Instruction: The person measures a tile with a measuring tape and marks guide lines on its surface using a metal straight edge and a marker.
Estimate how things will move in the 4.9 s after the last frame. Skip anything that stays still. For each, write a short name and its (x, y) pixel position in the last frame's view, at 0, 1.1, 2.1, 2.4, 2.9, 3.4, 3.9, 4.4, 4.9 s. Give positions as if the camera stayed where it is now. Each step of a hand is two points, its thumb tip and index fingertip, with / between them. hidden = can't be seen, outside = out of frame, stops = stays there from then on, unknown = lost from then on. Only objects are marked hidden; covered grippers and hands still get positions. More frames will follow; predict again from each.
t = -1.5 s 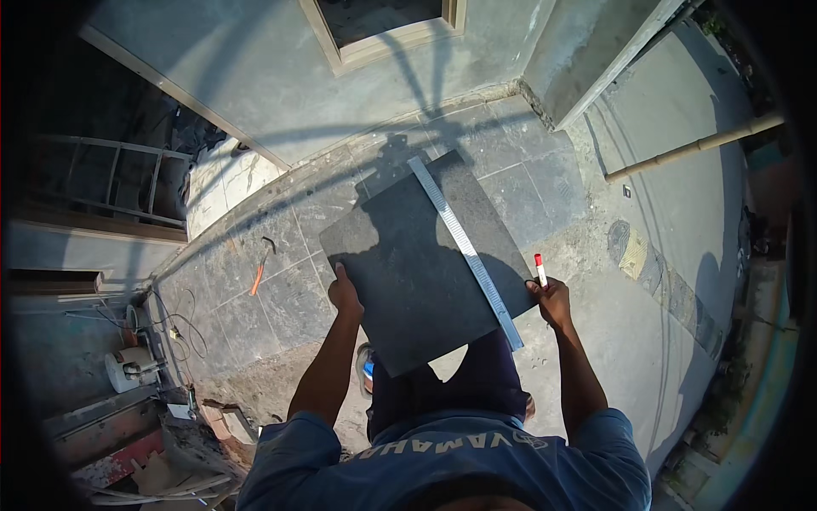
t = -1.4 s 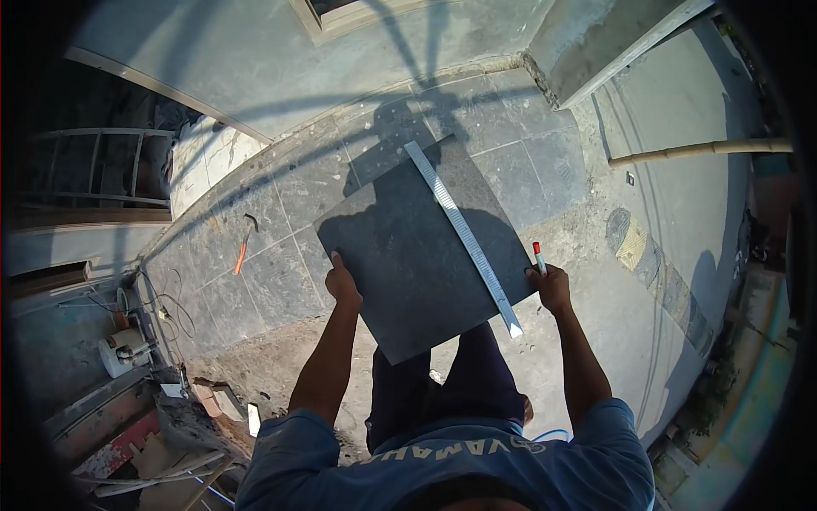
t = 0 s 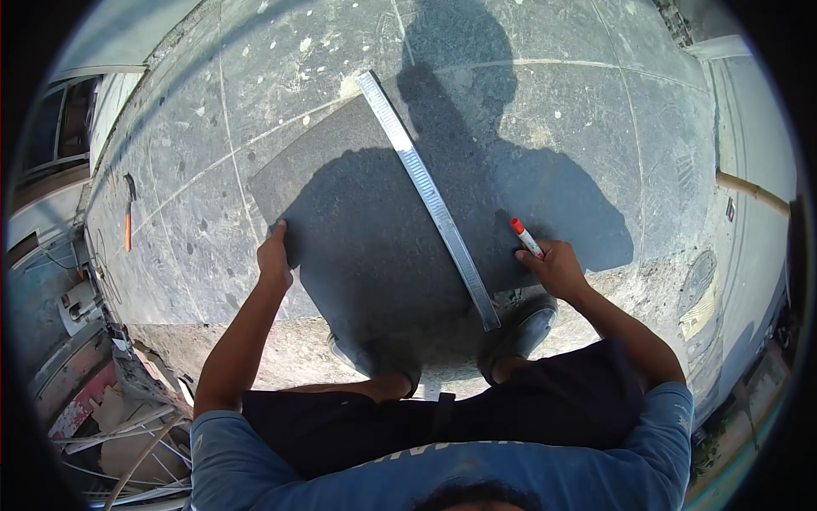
metal straight edge: (431, 195) (424, 197) (425, 216) (426, 221) (417, 204) (415, 193) (419, 201) (422, 224) (425, 224)
white marker with red cap: (527, 238) (503, 241) (506, 311) (496, 306) stops
left hand: (271, 220)/(283, 224) (273, 205)/(274, 247) (339, 167)/(308, 138) (392, 160)/(361, 99) (402, 172)/(369, 109) (409, 179)/(373, 113) (408, 179)/(376, 115) (403, 184)/(370, 111) (408, 184)/(380, 124)
right hand: (520, 256)/(532, 264) (505, 257)/(522, 260) (502, 327)/(512, 318) (484, 331)/(497, 320) (482, 325)/(492, 318) stops

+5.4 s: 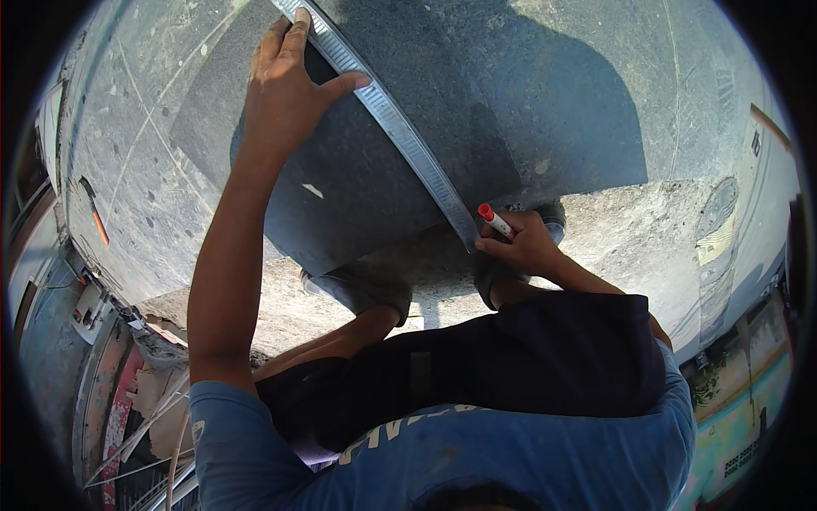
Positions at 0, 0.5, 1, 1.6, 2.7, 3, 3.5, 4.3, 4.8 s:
metal straight edge: (394, 121) (380, 95) (402, 126) (402, 127) (393, 97) (399, 99) (406, 126) (390, 94) (391, 89)
white marker with red cap: (497, 222) (503, 228) (499, 226) (500, 225) (504, 223) (504, 224) (501, 224) (588, 22) outside
left hand: (362, 82)/(308, 15) (379, 103)/(315, 23) (400, 128)/(345, 46) (415, 147)/(346, 49) (421, 151)/(349, 51) unknown
right hand: (481, 249)/(490, 239) (484, 251)/(494, 241) (482, 249)/(493, 242) (482, 250)/(490, 241) (485, 249)/(496, 243) (485, 248)/(495, 241) (483, 249)/(493, 241) (551, 11)/(517, 25) outside

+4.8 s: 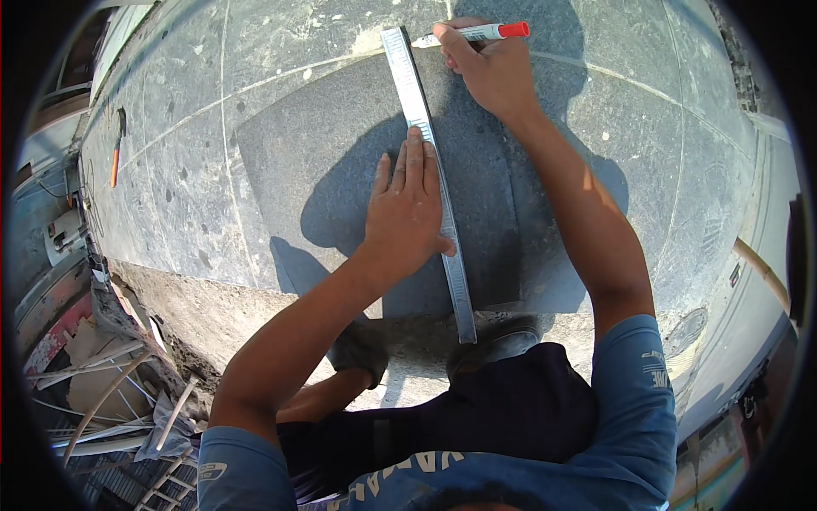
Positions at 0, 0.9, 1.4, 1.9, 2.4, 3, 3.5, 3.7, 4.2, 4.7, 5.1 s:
metal straight edge: (438, 181) (440, 191) (442, 192) (440, 193) (442, 193) (442, 193) (444, 200) (444, 210) (441, 207) (444, 200) (443, 191)
white marker with red cap: (472, 34) (472, 217) (470, 216) (468, 215) (468, 215) (468, 216) (468, 219) (471, 212) (550, 252) (539, 229) (494, 54)
left hand: (447, 247)/(427, 146) (438, 223)/(426, 142) unknown
right hand: (439, 34)/(442, 36) (444, 230)/(456, 203) (449, 225)/(456, 203) (447, 224)/(456, 204) unknown

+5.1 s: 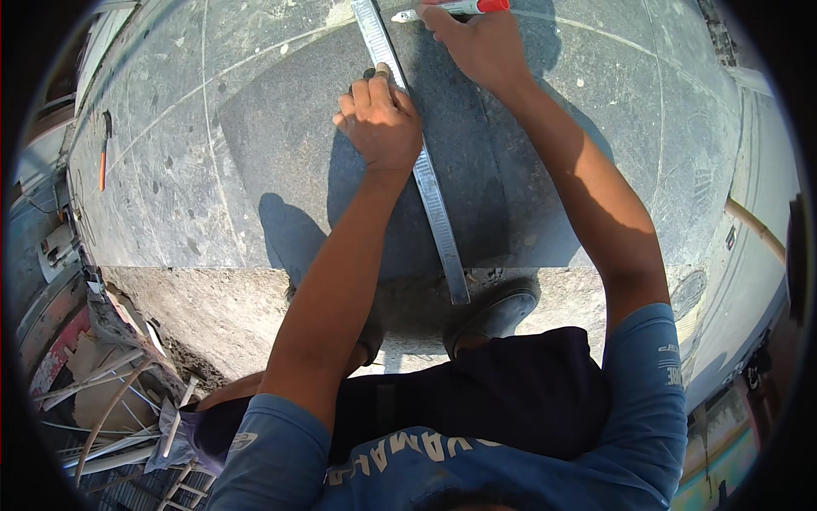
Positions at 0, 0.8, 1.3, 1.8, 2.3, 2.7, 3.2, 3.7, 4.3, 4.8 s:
metal straight edge: (417, 148) (420, 145) (420, 147) (421, 147) (421, 153) (424, 163) stops
white marker with red cap: (451, 9) outside (426, 10) (443, 37) (473, 149) (492, 250) (504, 255) (488, 214) (459, 126) (416, 72)
right hand: (435, 13)/(433, 9) (407, 1)/(413, 5) (411, 15)/(411, 14) (418, 46)/(423, 41) (450, 152)/(452, 134) (476, 248)/(477, 229) (485, 264)/(487, 259) (472, 230)/(476, 228) (445, 140)/(453, 136) (418, 47)/(435, 52)

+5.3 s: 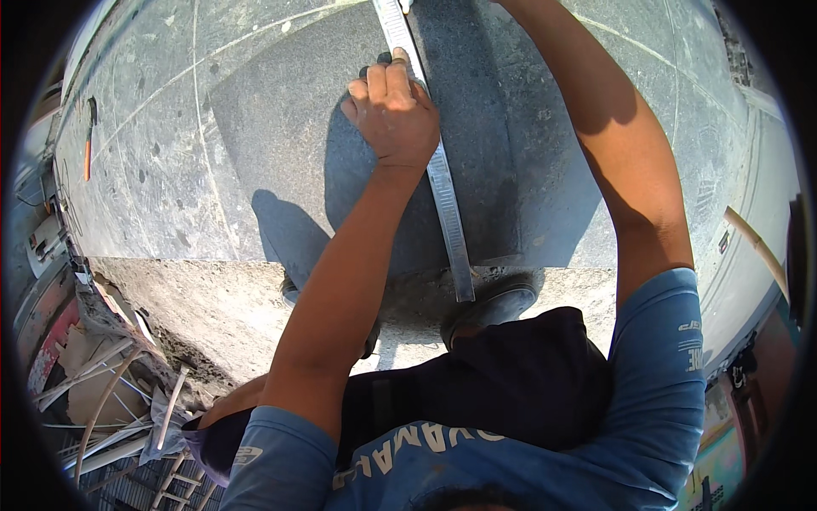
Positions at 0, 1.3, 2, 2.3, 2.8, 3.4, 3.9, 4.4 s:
metal straight edge: (434, 146) (435, 146) (432, 160) (432, 154) (308, 145) (197, 128) (203, 190) (194, 178)
white marker with red cap: (406, 5) (476, 87) (500, 291) (526, 305) (569, 273) (584, 217) (580, 193) (517, 147)
left hand: (406, 83)/(401, 55) (406, 83)/(403, 53) (399, 75)/(398, 53) (409, 68)/(395, 50) (281, 71)/(256, 66) (190, 149)/(187, 123) (212, 201)/(223, 181) (232, 216)/(238, 210)
right hand: outside (452, 91)/(452, 69) (494, 297)/(490, 278) (512, 308)/(513, 293) (550, 274)/(558, 253) (560, 220)/(568, 194) (560, 199)/(565, 173) (506, 149)/(482, 125)

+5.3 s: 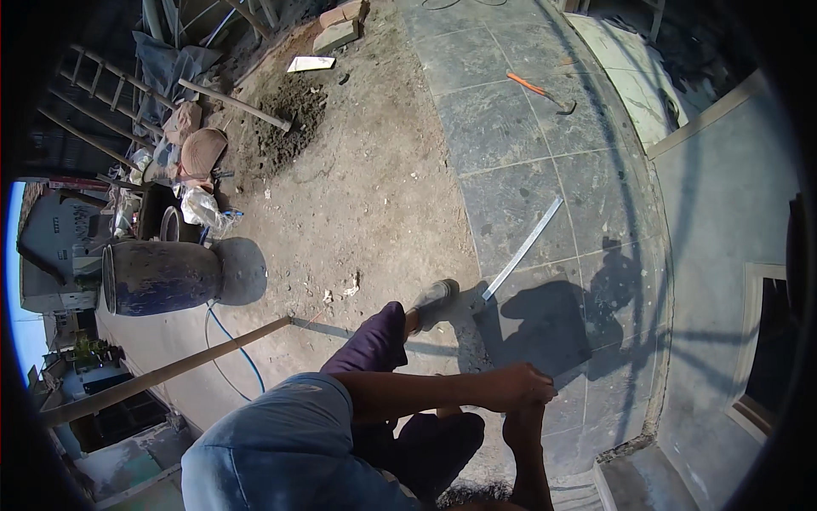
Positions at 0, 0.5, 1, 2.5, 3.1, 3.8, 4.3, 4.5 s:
white marker with red cap: hidden hidden (321, 61) (262, 136) (350, 280) (510, 375) (563, 387) (576, 359)
tape measure with yellow blade: (343, 78) (343, 78) (343, 78) (265, 177) (341, 274) (473, 353) (542, 380) (564, 353)
left hand: (539, 402)/(545, 397) (373, 179)/(388, 179) (277, 64)/(278, 68) (255, 156)/(267, 155) (349, 241)/(363, 250) (500, 314)/(501, 312) (533, 278)/(535, 278) (546, 264)/(546, 264)
right hand: (508, 396)/(509, 387) (359, 200)/(365, 202) (307, 70)/(319, 67) (247, 150)/(267, 130) (336, 268)/(353, 258) (496, 370)/(513, 353) (557, 391)/(569, 374) (572, 360)/(581, 345)

